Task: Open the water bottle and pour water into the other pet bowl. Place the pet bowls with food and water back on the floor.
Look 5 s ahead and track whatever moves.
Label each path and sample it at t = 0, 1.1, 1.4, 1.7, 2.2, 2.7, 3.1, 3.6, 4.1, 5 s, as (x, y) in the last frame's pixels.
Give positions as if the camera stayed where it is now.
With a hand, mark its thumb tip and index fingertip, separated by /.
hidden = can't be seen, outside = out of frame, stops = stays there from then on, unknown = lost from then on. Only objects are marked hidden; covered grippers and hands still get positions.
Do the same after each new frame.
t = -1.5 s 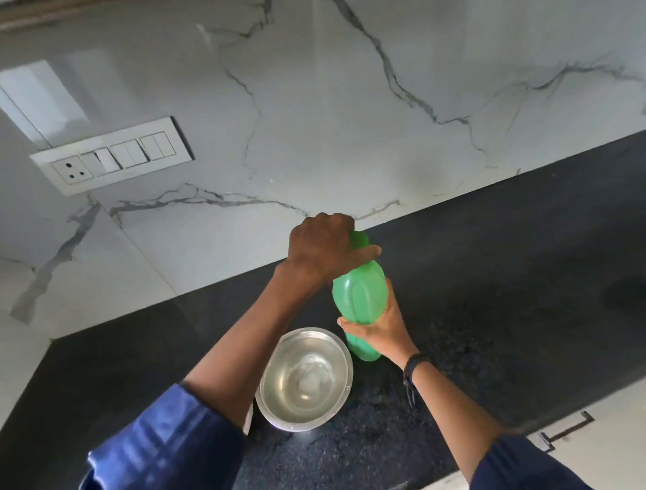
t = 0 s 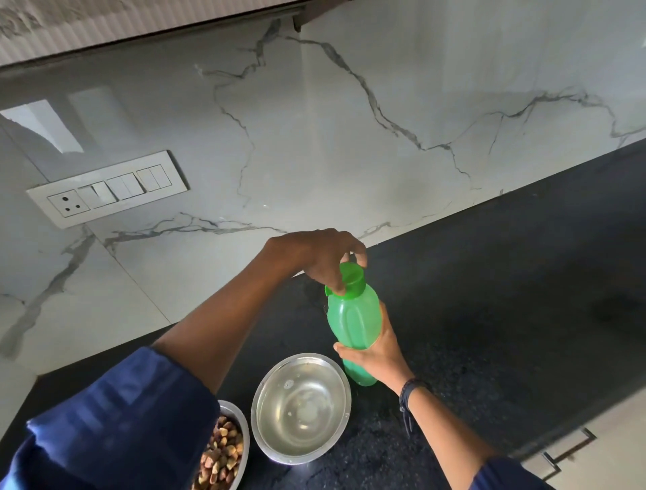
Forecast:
green plastic water bottle: (355, 324) (358, 324) (358, 324) (360, 326) (354, 326) (358, 325) (351, 320) (316, 248) (322, 250) (323, 247)
green bottle cap: (349, 278) (353, 280) (353, 278) (351, 277) (348, 276) (349, 277) (319, 283) (297, 214) stops
left hand: (352, 294)/(360, 268) (355, 300)/(365, 267) (363, 295)/(361, 262) (380, 265)/(348, 263) (360, 263)/(339, 263) (356, 264)/(336, 270) (325, 291)/(307, 298) (214, 357)/(200, 352) (205, 382)/(194, 375) (171, 460)/(124, 451)
right hand: (336, 350)/(360, 303) (334, 350)/(358, 304) (335, 351)/(360, 304) (332, 351)/(360, 305) (326, 354)/(354, 300) (321, 341)/(359, 285) (315, 343)/(343, 290) (283, 262)/(310, 228) (286, 255)/(323, 228) (306, 378)/(342, 347)

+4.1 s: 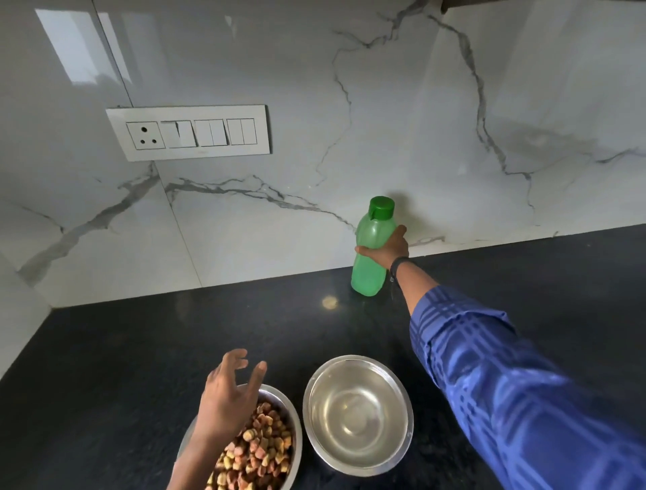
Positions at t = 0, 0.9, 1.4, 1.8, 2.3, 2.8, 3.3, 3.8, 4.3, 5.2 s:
steel bowl of pet food: (245, 446) (245, 446) (220, 465) (212, 475) outside hidden hidden hidden hidden hidden
steel bowl of water: (357, 414) (357, 414) (356, 411) (351, 416) outside outside outside outside outside outside
left hand: (263, 365)/(245, 353) (216, 441)/(164, 419) (196, 476)/(206, 473) outside/(203, 472) outside outside unknown
right hand: (353, 248)/(392, 229) (370, 385)/(407, 360) (376, 443)/(383, 437) (371, 460)/(371, 437) outside outside outside outside outside outside

